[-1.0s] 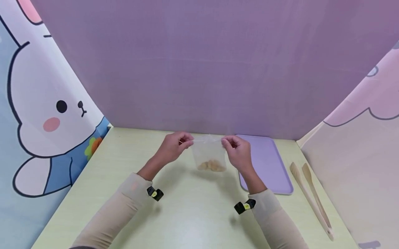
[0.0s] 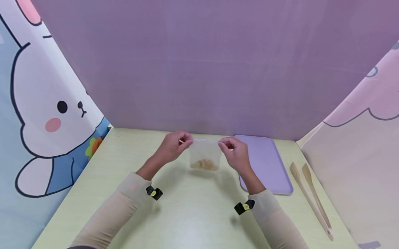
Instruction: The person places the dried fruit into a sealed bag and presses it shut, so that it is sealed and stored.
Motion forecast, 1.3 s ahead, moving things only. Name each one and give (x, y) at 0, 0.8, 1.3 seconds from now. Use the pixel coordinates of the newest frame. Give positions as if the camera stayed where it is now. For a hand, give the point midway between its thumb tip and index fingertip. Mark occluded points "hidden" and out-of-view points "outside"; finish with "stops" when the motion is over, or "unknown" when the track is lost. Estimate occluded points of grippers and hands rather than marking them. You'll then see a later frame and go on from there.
left hand: (191, 142) (195, 143) (199, 145)

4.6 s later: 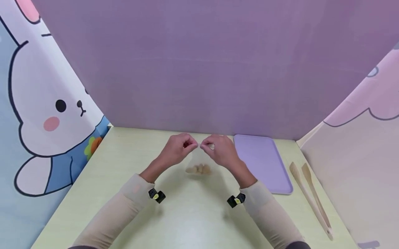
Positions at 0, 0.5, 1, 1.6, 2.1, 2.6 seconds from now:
clear zip bag of dried fruit: (199, 160) (198, 157) (200, 158) (199, 176) (197, 181) (197, 179)
left hand: (196, 147) (187, 145) (186, 146) (183, 162) (183, 159) (186, 157)
right hand: (200, 146) (214, 147) (220, 148) (219, 164) (213, 162) (211, 160)

